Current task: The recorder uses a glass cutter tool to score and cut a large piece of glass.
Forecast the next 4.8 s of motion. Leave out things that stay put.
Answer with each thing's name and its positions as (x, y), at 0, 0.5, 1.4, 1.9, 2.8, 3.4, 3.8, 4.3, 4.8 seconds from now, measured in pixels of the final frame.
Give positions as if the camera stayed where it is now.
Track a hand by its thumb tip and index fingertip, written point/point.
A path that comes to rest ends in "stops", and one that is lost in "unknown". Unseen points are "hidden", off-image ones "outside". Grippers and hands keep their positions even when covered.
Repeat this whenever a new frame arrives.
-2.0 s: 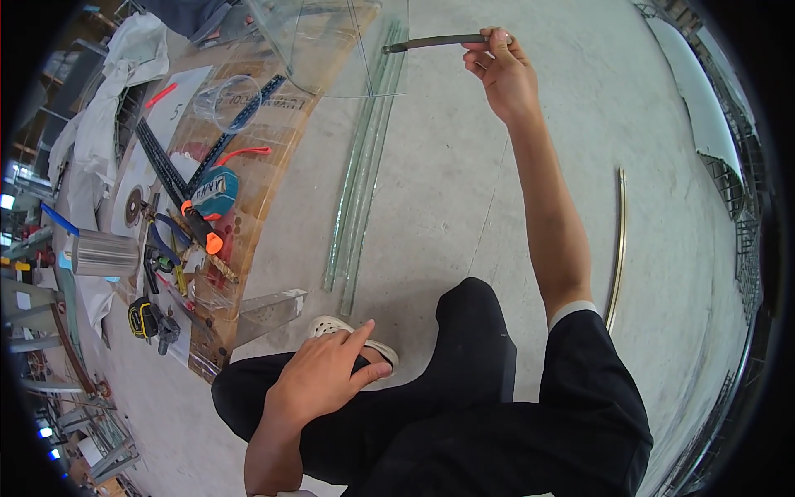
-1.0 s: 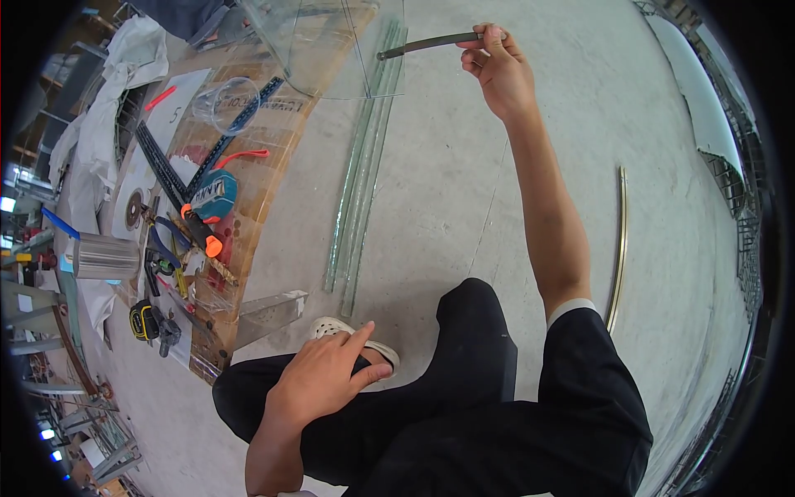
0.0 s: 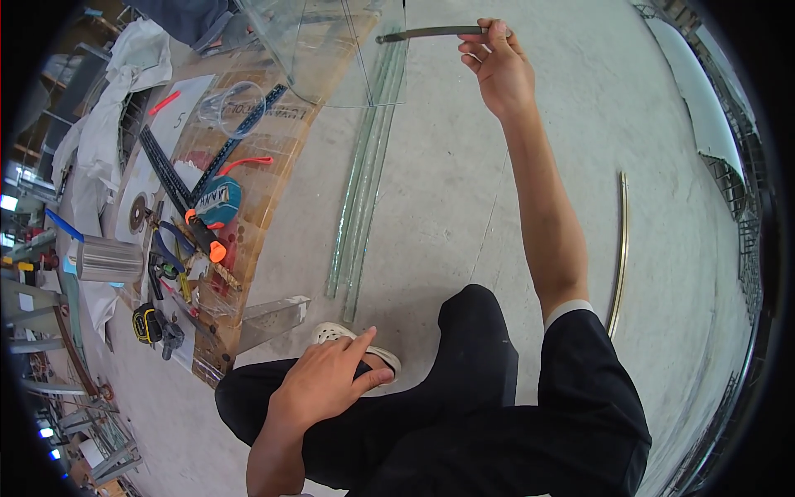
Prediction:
thin dark metal blade: (432, 31) (434, 21) (428, 12) (431, 9) outside outside outside outside outside
right hand: (501, 22)/(478, 25) (506, 17)/(484, 21) (503, 3)/(482, 6) outside/(486, 3) outside outside outside outside outside

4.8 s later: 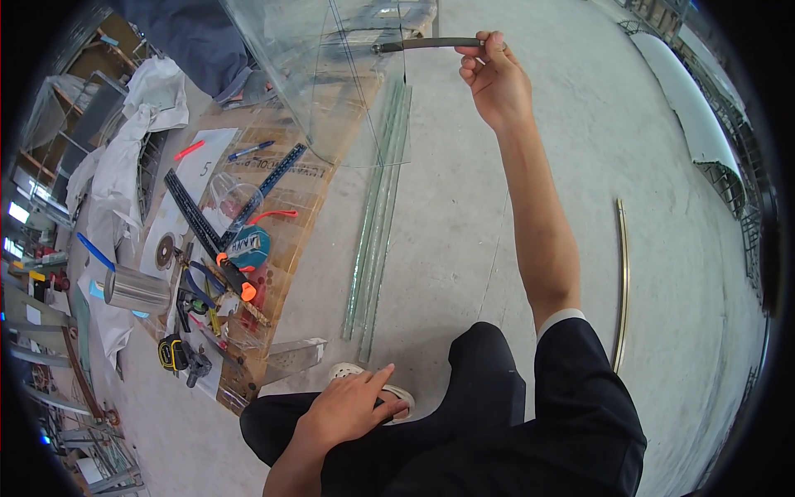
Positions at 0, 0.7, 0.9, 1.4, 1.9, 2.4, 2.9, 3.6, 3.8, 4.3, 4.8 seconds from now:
thin dark metal blade: (430, 42) (427, 31) (427, 27) (430, 12) (483, 132) (451, 360) hidden hidden hidden outside outside
right hand: (498, 33)/(476, 36) (498, 25)/(477, 28) (503, 21)/(480, 24) (504, 10)/(482, 11) (524, 145)/(513, 143) (492, 321)/(475, 332) unknown

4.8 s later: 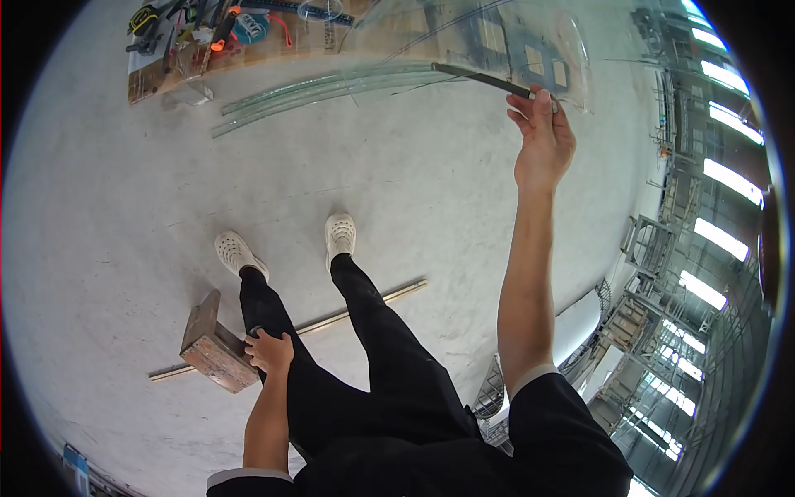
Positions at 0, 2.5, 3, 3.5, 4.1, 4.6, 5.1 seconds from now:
thin dark metal blade: (484, 78) (504, 72) (522, 72) (531, 71) (541, 71) (558, 72) (564, 71)
right hand: (544, 96)/(531, 89) (575, 99)/(559, 89) (595, 102)/(578, 92) unknown

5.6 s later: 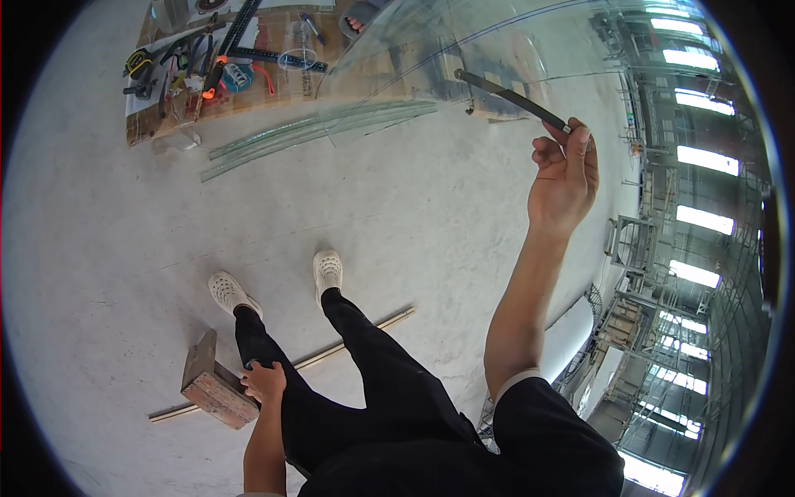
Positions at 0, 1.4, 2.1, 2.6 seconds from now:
thin dark metal blade: (514, 98) (546, 82) (561, 78) (578, 77)
left hand: (273, 366)/(255, 367) (258, 382)/(257, 383) (251, 384)/(255, 382) (248, 382)/(253, 381)
right hand: (587, 135)/(568, 121) (612, 107)/(589, 98) (636, 106)/(610, 94) (652, 108)/(627, 96)

